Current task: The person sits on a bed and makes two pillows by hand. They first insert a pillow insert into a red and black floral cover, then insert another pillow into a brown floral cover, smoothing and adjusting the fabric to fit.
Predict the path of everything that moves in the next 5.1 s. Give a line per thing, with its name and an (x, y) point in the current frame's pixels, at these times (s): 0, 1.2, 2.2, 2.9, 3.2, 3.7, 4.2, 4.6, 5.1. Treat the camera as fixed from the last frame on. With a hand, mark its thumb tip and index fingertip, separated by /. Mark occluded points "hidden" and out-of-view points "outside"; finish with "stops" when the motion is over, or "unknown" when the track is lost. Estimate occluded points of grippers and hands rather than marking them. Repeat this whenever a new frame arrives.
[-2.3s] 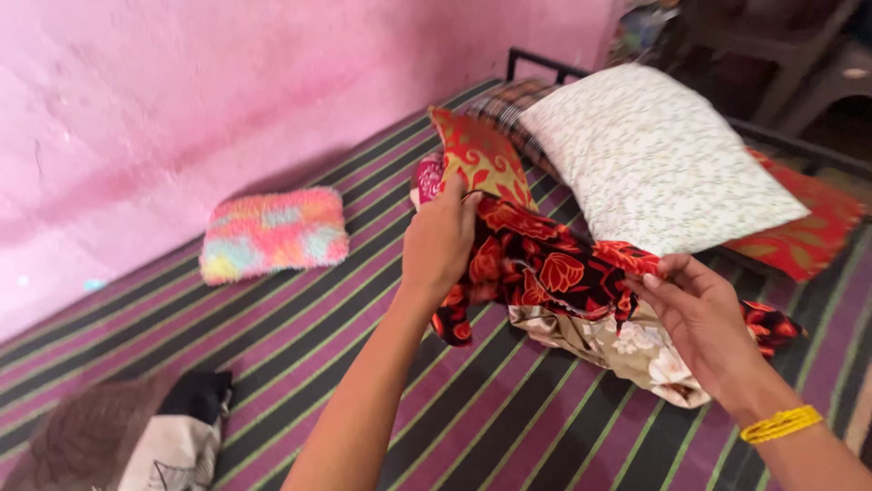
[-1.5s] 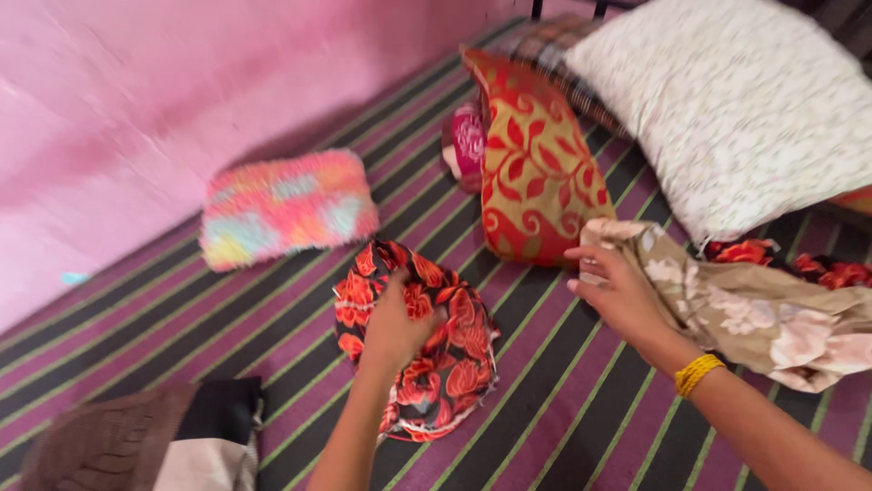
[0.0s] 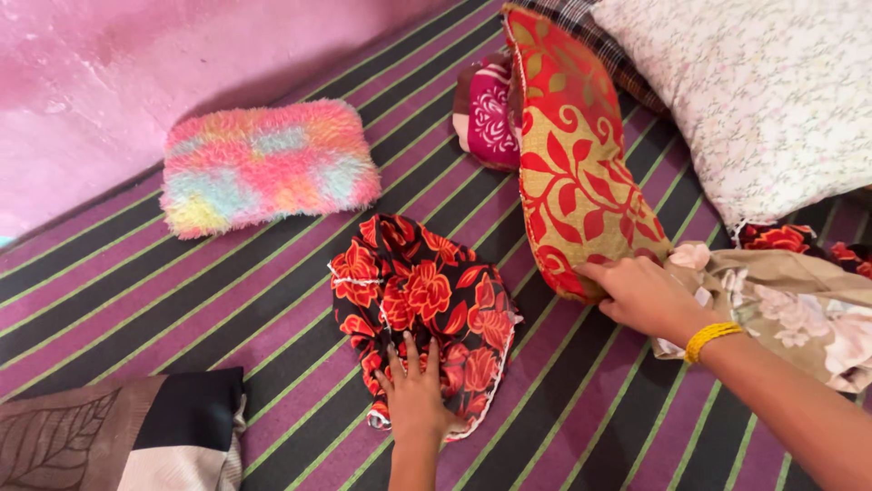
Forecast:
red and black floral cover: (425, 316) (417, 317) (408, 336) (409, 327) (409, 327) (411, 339) (449, 365) (526, 380) (425, 382)
red and gold leaf-print pillow: (579, 164) (564, 187) (694, 357) (649, 262) (637, 278) (702, 386) (806, 459) stops
beige floral cover: (777, 314) (777, 314) outside (850, 186) outside stops
left hand: (464, 431)/(429, 339) (441, 412)/(419, 333) (513, 391)/(442, 339) (565, 357)/(484, 301) (558, 375)/(463, 335) (444, 400)/(431, 385) (458, 360)/(450, 348) (573, 299)/(519, 272) outside/(135, 457)
right hand: (606, 307)/(580, 266) (524, 304)/(514, 286) (657, 369)/(641, 309) (825, 227)/(803, 188) (622, 288)/(647, 255) (686, 342)/(643, 295) (627, 364)/(583, 309) (557, 383)/(543, 340) (548, 109)/(566, 94)

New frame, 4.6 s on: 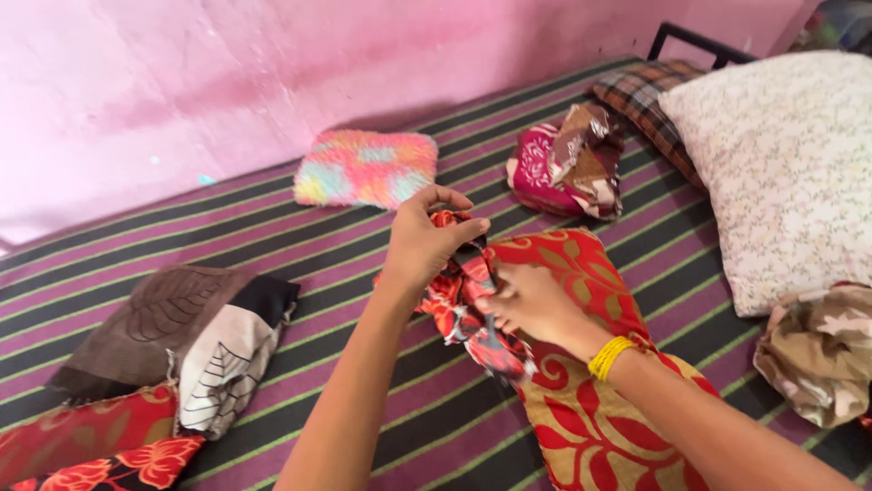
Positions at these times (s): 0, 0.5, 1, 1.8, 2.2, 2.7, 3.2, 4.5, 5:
red and black floral cover: (463, 297) (396, 261) (395, 284) (491, 161) (507, 198) (504, 264) (511, 201) (493, 231) (495, 239)
red and gold leaf-print pillow: (599, 361) (599, 361) (599, 361) (599, 361) (599, 361) (599, 361) (599, 361) (599, 361) (552, 327)
left hand: (483, 226)/(464, 209) (276, 240)/(259, 204) (229, 238)/(228, 227) (454, 219)/(427, 202) (501, 295)/(480, 288) (509, 402)/(479, 374) (404, 234)/(416, 225) (439, 293)/(436, 286) (452, 299)/(454, 292)
right hand: (476, 296)/(483, 277) (493, 116)/(498, 109) (520, 229)/(534, 241) (605, 188)/(611, 196) (603, 259)/(607, 231) (613, 329)/(605, 303) (660, 160)/(641, 147) (608, 241)/(604, 236) (493, 341)/(501, 317)

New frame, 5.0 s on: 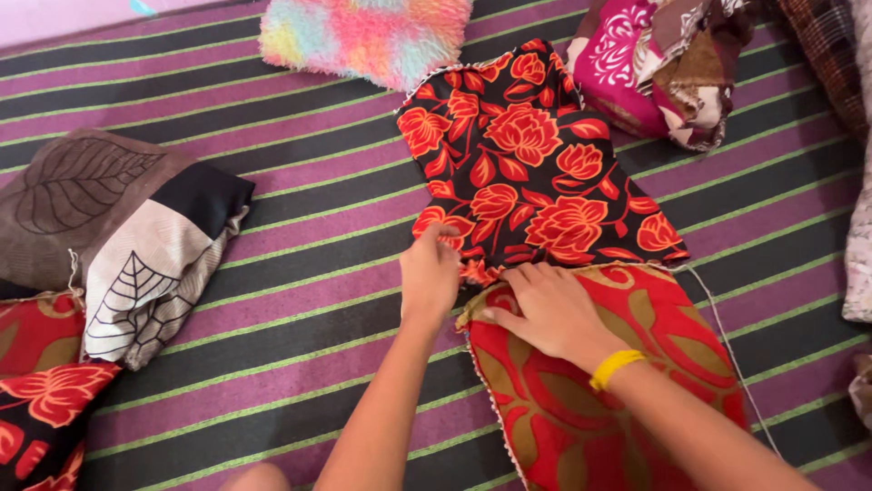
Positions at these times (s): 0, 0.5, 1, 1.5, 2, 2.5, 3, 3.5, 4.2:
red and black floral cover: (525, 170) (522, 170) (520, 168) (525, 170) (517, 171) (525, 160) (516, 166) (520, 161) (543, 169)
red and gold leaf-print pillow: (613, 382) (614, 394) (594, 394) (598, 404) (619, 407) (644, 405) (620, 396) (631, 394) (657, 390)
left hand: (448, 246)/(453, 236) (459, 288)/(458, 269) (428, 259)/(435, 254) (440, 251)/(436, 250) (479, 284)/(457, 276) (520, 302)/(499, 284) (498, 259)/(491, 260) (530, 274)/(516, 253) (508, 266)/(501, 256)
right hand: (493, 312)/(510, 280) (496, 306)/(507, 276) (468, 341)/(462, 278) (472, 338)/(465, 265) (503, 289)/(512, 261) (514, 249)/(543, 224) (507, 270)/(541, 242) (579, 215)/(583, 212) (681, 249)/(690, 218)

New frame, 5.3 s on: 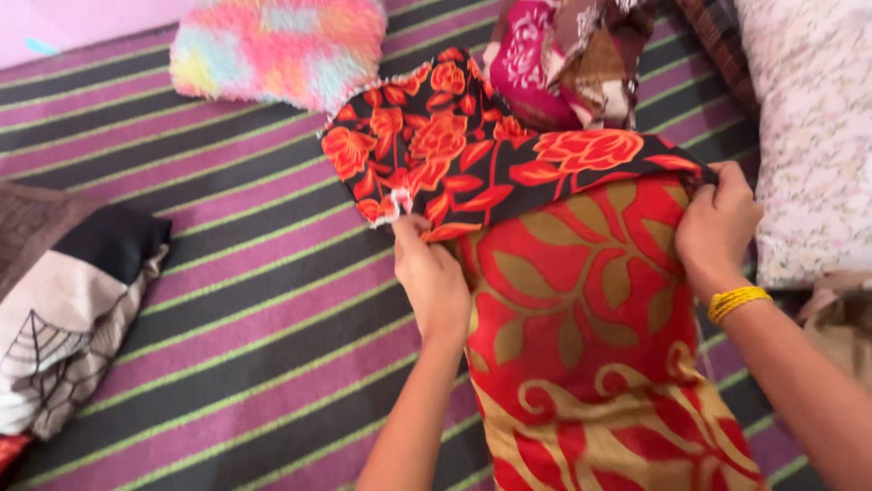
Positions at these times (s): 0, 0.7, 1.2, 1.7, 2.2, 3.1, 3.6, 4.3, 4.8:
red and black floral cover: (463, 153) (475, 168) (536, 189) (527, 217) (536, 241) (529, 199) (515, 209) (523, 235) (522, 230)
red and gold leaf-print pillow: (593, 334) (589, 346) (616, 372) (582, 378) (575, 378) (567, 372) (574, 370) (565, 385) (581, 375)
left hand: (429, 254)/(426, 228) (474, 288)/(458, 257) (532, 324)/(539, 305) (452, 242)/(444, 229) (464, 224)/(413, 224) (389, 138)/(358, 76) (474, 267)/(473, 249) (412, 252)/(412, 243) (417, 267)/(419, 256)
right hand: (708, 186)/(702, 176) (673, 227)/(673, 225) (705, 270)/(689, 272) (657, 211)/(657, 195) (657, 220)/(634, 212) (665, 86)/(686, 50) (604, 229)/(608, 220) (651, 236)/(644, 222) (637, 225)/(631, 218)

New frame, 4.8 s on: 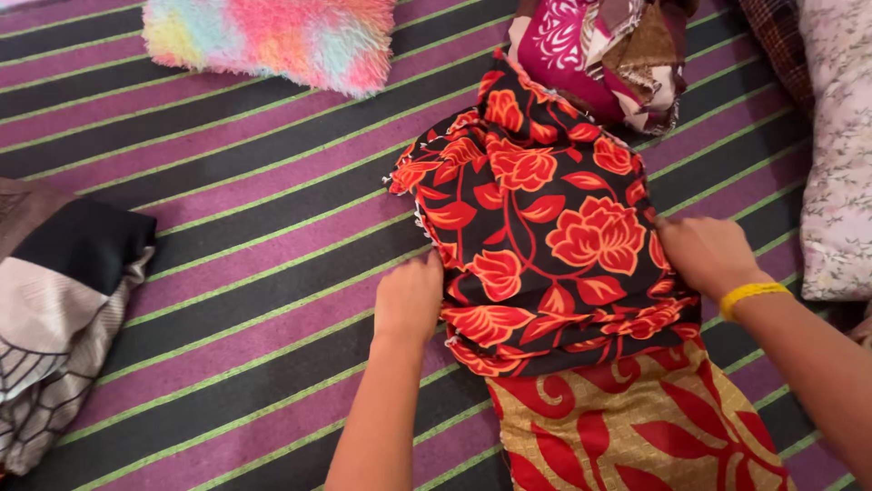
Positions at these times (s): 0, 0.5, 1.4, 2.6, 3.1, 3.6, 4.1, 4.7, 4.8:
red and black floral cover: (545, 239) (565, 285) (584, 293) (585, 313) (520, 191) (418, 167) (422, 174) (448, 185) (459, 186)
red and gold leaf-print pillow: (620, 416) (631, 449) (630, 458) (638, 468) (577, 378) (542, 344) (540, 366) (549, 365) (553, 361)
left hand: (428, 279)/(429, 265) (445, 391)/(446, 376) (509, 322)/(506, 313) (463, 290)/(434, 291) (403, 176)/(383, 186) (415, 252)/(408, 237) (436, 292)/(430, 242) (382, 273)/(374, 242) (376, 291)/(368, 259)
right hand: (672, 237)/(664, 228) (714, 321)/(689, 295) (718, 308)/(698, 288) (693, 261)/(692, 243) (617, 132)/(635, 110) (503, 219)/(503, 189) (500, 270)/(498, 215) (623, 257)/(610, 236) (631, 270)/(619, 248)

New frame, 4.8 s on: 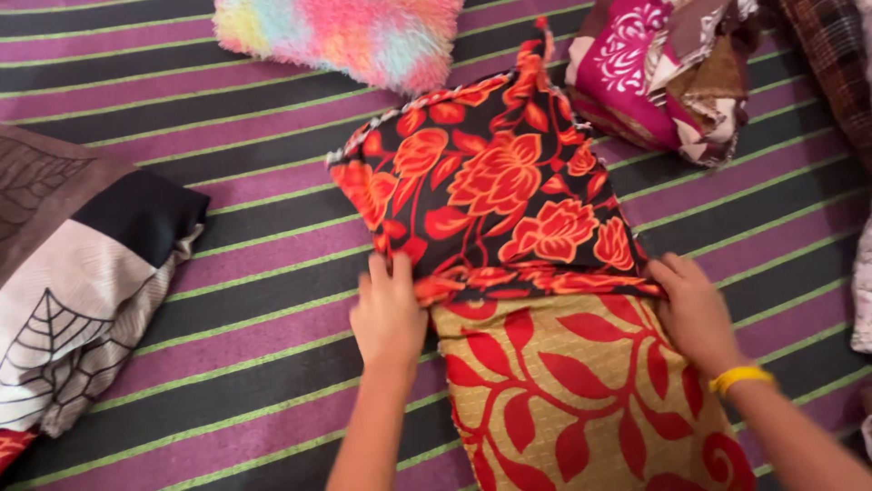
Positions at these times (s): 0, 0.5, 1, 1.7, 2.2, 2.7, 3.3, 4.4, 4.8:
red and black floral cover: (497, 198) (499, 206) (630, 74) (501, 173) (478, 189) (519, 225) (516, 250) (340, 135) (444, 258)
red and gold leaf-print pillow: (579, 382) (588, 405) (826, 331) (614, 369) (600, 399) (617, 421) (620, 429) (400, 282) (472, 149)
left hand: (406, 294)/(402, 261) (453, 317)/(422, 295) (550, 298)/(545, 240) (501, 281)/(472, 224) (479, 323)/(476, 289) (460, 348)/(446, 314) (462, 380)/(432, 373) (95, 280)/(171, 257) (137, 149)/(184, 117)
right hand: (661, 298)/(650, 275) (628, 250)/(604, 267) (684, 161)/(711, 128) (573, 261)/(573, 219) (562, 252)/(541, 215) (689, 310)/(678, 277) (717, 304)/(703, 288) (550, 12)/(520, 19) (720, 49)/(693, 66)

